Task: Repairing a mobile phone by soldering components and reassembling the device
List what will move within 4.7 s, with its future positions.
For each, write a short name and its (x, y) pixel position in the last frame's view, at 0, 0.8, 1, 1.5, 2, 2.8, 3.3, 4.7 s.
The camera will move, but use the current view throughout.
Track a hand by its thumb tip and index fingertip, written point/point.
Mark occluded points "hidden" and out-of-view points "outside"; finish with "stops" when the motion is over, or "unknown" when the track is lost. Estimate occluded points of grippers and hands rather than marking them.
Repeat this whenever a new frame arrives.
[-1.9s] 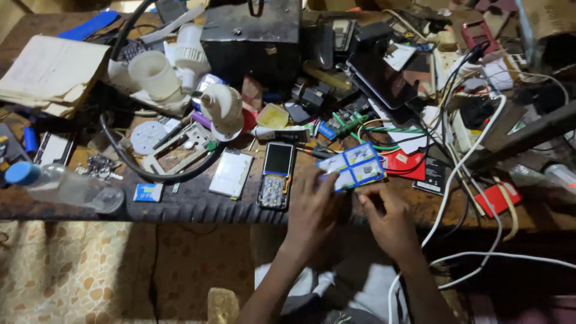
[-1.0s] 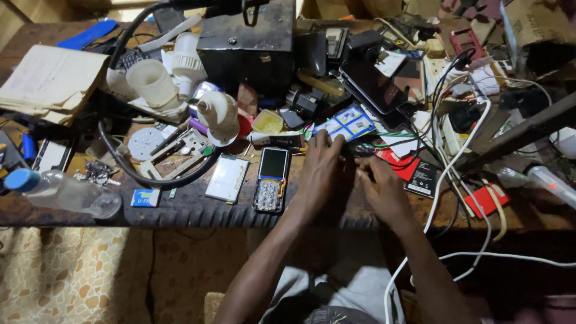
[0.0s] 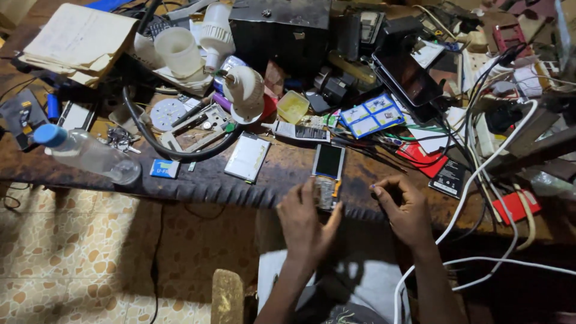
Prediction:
opened keypad mobile phone: (327, 176) (345, 172) stops
tiny blue electronic component: (373, 193) (357, 220) (359, 219) (358, 216) (358, 216) (352, 225) (343, 229) (348, 230)
left hand: (338, 204)/(313, 180) (358, 223)/(358, 223) (356, 220)/(357, 224) (355, 217)/(356, 225) (354, 217)/(356, 222) (348, 232)/(349, 227) (337, 228)/(340, 233) (346, 240)/(348, 230)
right hand: (376, 189)/(378, 188) (362, 223)/(361, 223) (364, 224)/(363, 222) (364, 225)/(364, 221) (363, 221)/(364, 216) (361, 227)/(355, 227) (350, 237)/(350, 235) (354, 231)/(356, 239)

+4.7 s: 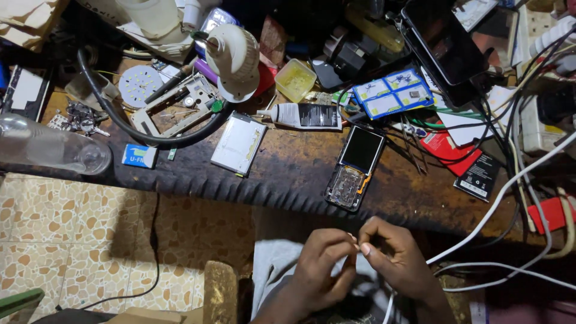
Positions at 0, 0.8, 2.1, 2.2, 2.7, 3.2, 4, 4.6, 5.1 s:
opened keypad mobile phone: (355, 168) (355, 168) (360, 167) (361, 167) (369, 164) stops
tiny blue electronic component: (356, 243) (347, 245) (332, 205) (335, 207) (359, 209) (361, 196) (354, 196) (367, 222) (380, 249)
left hand: (352, 257)/(357, 248) (339, 253)/(343, 247) (328, 211)/(326, 214) (331, 213)/(330, 216) (360, 213)/(357, 218) (359, 198)/(356, 203) (351, 197)/(350, 199) (364, 229)/(364, 223) (373, 250)/(374, 241)
right hand: (362, 245)/(364, 250) (352, 251)/(352, 248) (339, 203)/(355, 179) (345, 205)/(357, 181) (377, 207)/(374, 184) (372, 209)/(377, 184) (368, 211)/(373, 189) (395, 227)/(382, 229) (385, 240)/(385, 257)

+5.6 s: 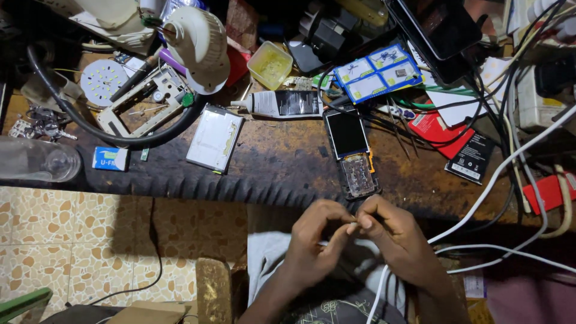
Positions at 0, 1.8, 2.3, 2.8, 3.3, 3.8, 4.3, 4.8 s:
soldering iron with translucent handle: hidden hidden hidden (485, 262) (492, 205) (452, 201) (443, 195) (444, 196)
tiny blue electronic component: (357, 221) (301, 166) stops
left hand: (352, 223)/(350, 222) (268, 143)/(267, 132) (269, 132)/(269, 129) (291, 178)/(298, 176) (337, 204)/(330, 203) (341, 199)/(341, 192) (340, 197)/(340, 191) (342, 194)/(342, 189)

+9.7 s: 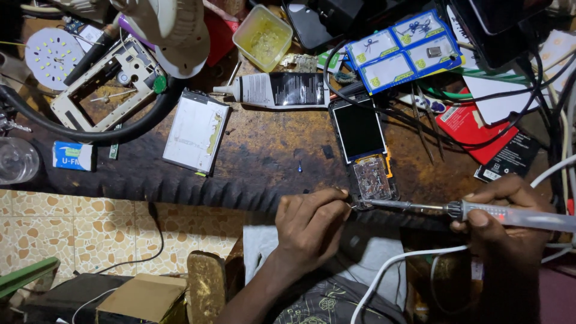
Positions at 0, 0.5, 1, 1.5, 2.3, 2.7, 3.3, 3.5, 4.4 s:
soldering iron with translucent handle: (469, 212) (470, 212) (468, 210) (466, 210) (481, 317) (307, 247) (523, 209) (529, 210) (515, 214)
short piece of solder wire: (354, 206) (353, 206) (349, 208) (350, 208) hidden hidden hidden (277, 151) (277, 148)
left hand: (347, 208)/(345, 205) (347, 208)/(345, 207) (341, 211)/(340, 209) (343, 210)/(340, 207) outside/(104, 323) outside (277, 188)/(269, 180) (285, 168)/(268, 147) (333, 210)/(329, 202)
right hand: (471, 211)/(477, 203) (475, 213)/(479, 204) (473, 211)/(478, 203) (468, 211)/(474, 203) (499, 305)/(464, 310) (304, 251)/(311, 244) (532, 215)/(501, 217) (546, 214)/(539, 212) (527, 217)/(515, 212)

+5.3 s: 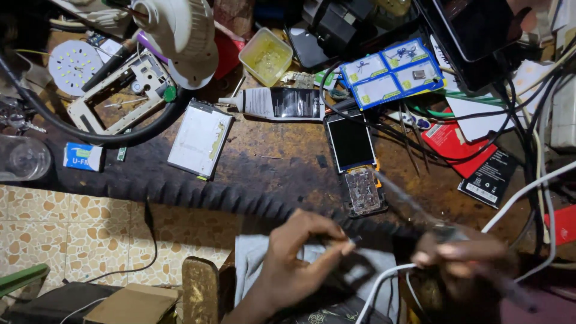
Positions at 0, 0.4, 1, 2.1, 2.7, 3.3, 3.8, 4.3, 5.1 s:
soldering iron with translucent handle: (455, 238) (400, 236) (396, 248) (475, 227) (455, 229) stops
tiny blue electronic component: (352, 243) (373, 266) (372, 279) (353, 207) (350, 209) stops
left hand: (351, 245)/(341, 239) (367, 273)/(362, 266) (363, 298)/(368, 288) (346, 219)/(346, 217) (341, 220)/(340, 217) stops
right hand: (448, 255)/(438, 261) (386, 268)/(399, 256) (378, 279)/(395, 270) (486, 231)/(479, 218) (463, 231)/(459, 220) (458, 228)/(454, 221) (459, 231)/(458, 220) (456, 230)/(453, 224) (460, 230)/(459, 220)

